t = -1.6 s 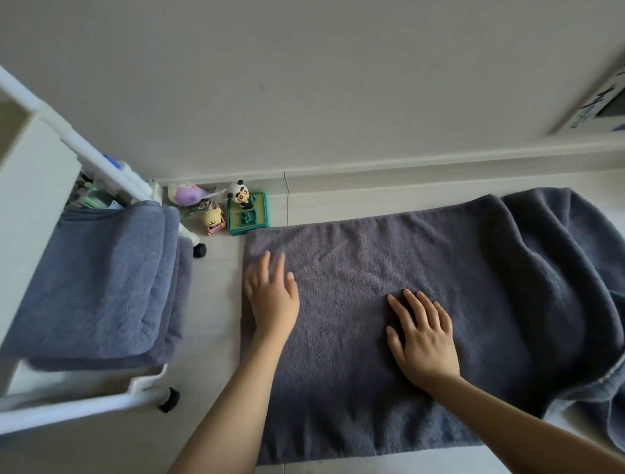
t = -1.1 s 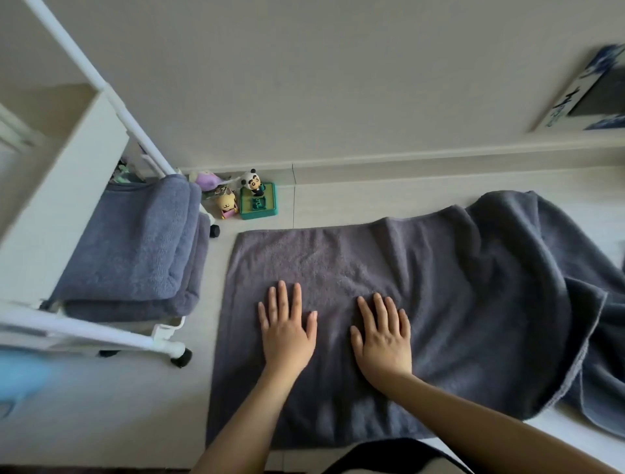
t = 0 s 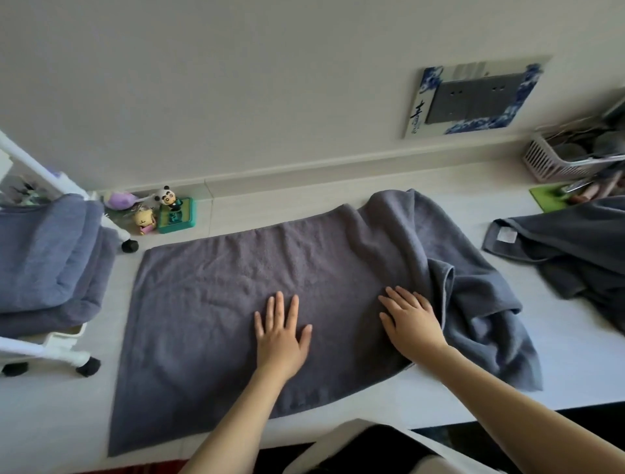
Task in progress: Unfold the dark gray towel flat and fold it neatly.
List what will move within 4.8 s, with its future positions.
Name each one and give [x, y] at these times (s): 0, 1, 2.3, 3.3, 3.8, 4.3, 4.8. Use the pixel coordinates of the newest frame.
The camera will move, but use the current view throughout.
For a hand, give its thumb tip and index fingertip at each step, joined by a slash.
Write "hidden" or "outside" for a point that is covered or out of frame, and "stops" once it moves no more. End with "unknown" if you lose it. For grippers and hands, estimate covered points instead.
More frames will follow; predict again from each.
dark gray towel: [317, 308] [361, 301] [432, 258] outside outside [514, 262] [322, 317]
left hand: [310, 326]/[291, 302] [460, 271]/[446, 264] [557, 232]/[563, 224] outside outside [537, 43]/[520, 76] [193, 199]/[206, 202]
right hand: [381, 311]/[382, 303] [526, 240]/[521, 238] [605, 247]/[612, 251] outside outside outside [227, 256]/[237, 281]

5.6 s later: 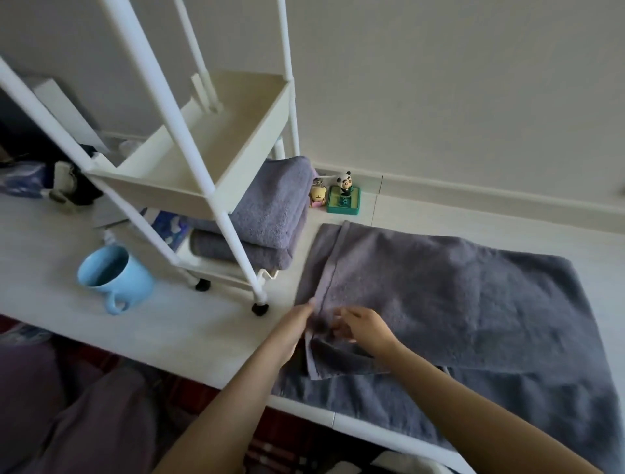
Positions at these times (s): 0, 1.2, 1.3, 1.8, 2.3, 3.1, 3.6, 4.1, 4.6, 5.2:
dark gray towel: [454, 323] [599, 346] [593, 343] [607, 350] outside [609, 354] [606, 352] [600, 356] [586, 353] [564, 341]
left hand: [315, 298]/[327, 310] [473, 321]/[471, 328] [473, 314]/[471, 320] [487, 289]/[474, 296] [478, 294]/[474, 297] [455, 292]/[457, 290] [442, 287]/[437, 281] [494, 364]/[479, 312] [502, 389]/[483, 319] [500, 389]/[468, 322]
right hand: [344, 312]/[333, 317] [587, 379]/[586, 376] [590, 383]/[589, 389] [620, 454]/outside outside outside outside [591, 461]/outside [575, 435]/[557, 424] [574, 418]/[574, 429]

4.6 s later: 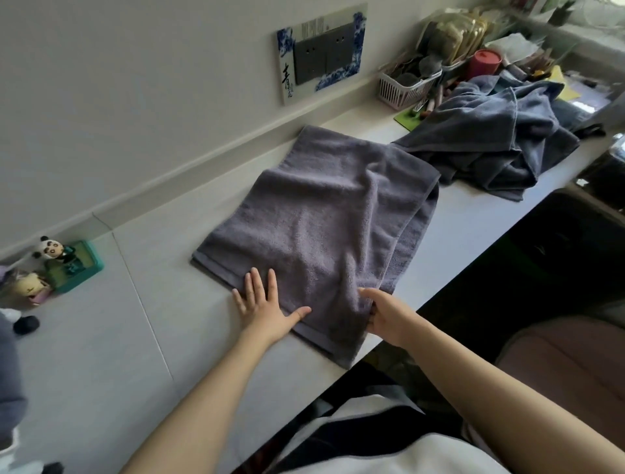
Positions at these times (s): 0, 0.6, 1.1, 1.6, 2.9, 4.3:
dark gray towel: [327, 235] [313, 238] [302, 235] [303, 226] [309, 239] [314, 236]
left hand: [309, 305]/[266, 267] [304, 308]/[259, 279] [279, 272]/[247, 275] [261, 278]/[231, 278] [291, 283]/[253, 271] [298, 285]/[271, 264]
right hand: [354, 293]/[348, 293] [350, 282]/[355, 287] [400, 205]/[384, 213] [428, 171]/[410, 183] [422, 228]/[432, 235] [353, 232]/[349, 218]

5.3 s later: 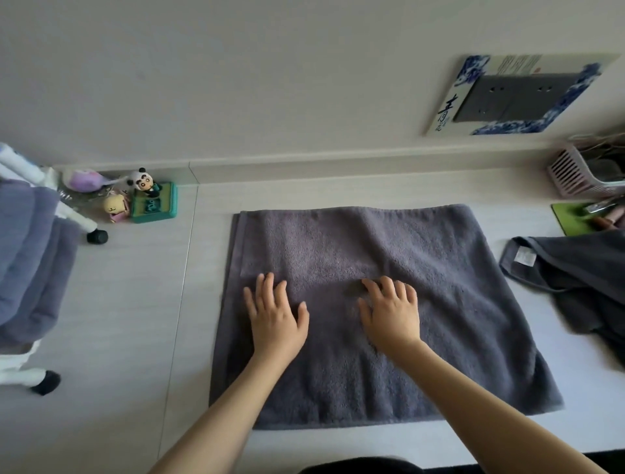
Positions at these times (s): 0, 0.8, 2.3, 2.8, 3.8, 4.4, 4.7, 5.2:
dark gray towel: [371, 313] [369, 309] [382, 307] [375, 305] [375, 304] [369, 294] [371, 301] [368, 329]
left hand: [301, 306]/[283, 289] [357, 262]/[339, 232] [373, 255]/[355, 234] [377, 258]/[356, 235] [375, 260]/[353, 239] [335, 255]/[319, 236] [323, 326]/[315, 292] [262, 375]/[266, 347]
right hand: [364, 299]/[367, 286] [439, 253]/[446, 237] [500, 213]/[501, 215] [463, 213]/[476, 210] [471, 232]/[478, 214] [431, 268]/[418, 251] [362, 325]/[361, 307] [308, 383]/[312, 364]

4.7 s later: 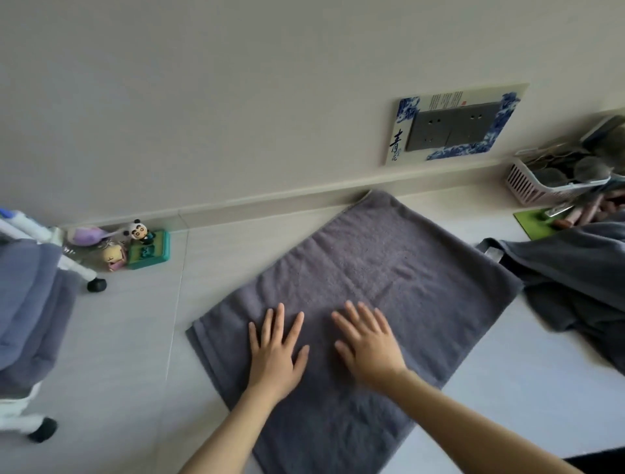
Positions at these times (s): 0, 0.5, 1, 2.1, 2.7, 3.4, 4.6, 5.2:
dark gray towel: [352, 323] [346, 349] [332, 366] [353, 359] [353, 365] [357, 356] [358, 359] [356, 363]
left hand: [305, 350]/[296, 319] [246, 404]/[250, 376] outside/[240, 425] [313, 342]/[305, 326] [302, 341]/[293, 343] [304, 324]/[302, 318] [303, 458]/[311, 431] [306, 428]/[311, 417]
right hand: [341, 345]/[342, 329] [290, 407]/[294, 389] outside/[258, 459] [365, 385]/[394, 360] [395, 382]/[410, 389] [412, 356]/[419, 357] outside/[361, 447] [360, 453]/[373, 449]

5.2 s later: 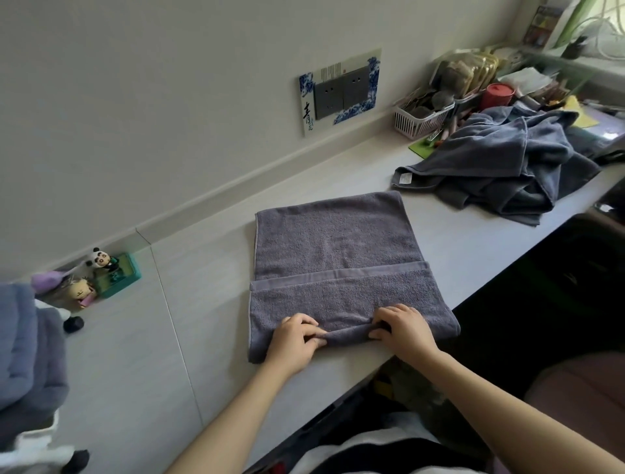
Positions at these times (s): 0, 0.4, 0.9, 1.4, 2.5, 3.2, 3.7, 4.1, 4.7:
dark gray towel: [342, 276] [346, 312] [342, 279] [343, 279] [344, 268] [358, 262] [380, 243] [388, 249] [379, 256]
left hand: [324, 335]/[324, 328] [329, 348]/[329, 349] [309, 243]/[297, 252] [293, 250]/[282, 252] [278, 278]/[246, 284] [327, 230]/[301, 229] [409, 220]/[397, 209] [405, 230]/[404, 221] [384, 246]/[364, 233]
right hand: [369, 330]/[376, 323] [379, 330]/[381, 324] [342, 236]/[349, 233] [348, 235]/[360, 231] [333, 253]/[332, 231] [379, 245]/[371, 240] [441, 233]/[414, 248] [420, 247]/[418, 251] [405, 244]/[397, 235]

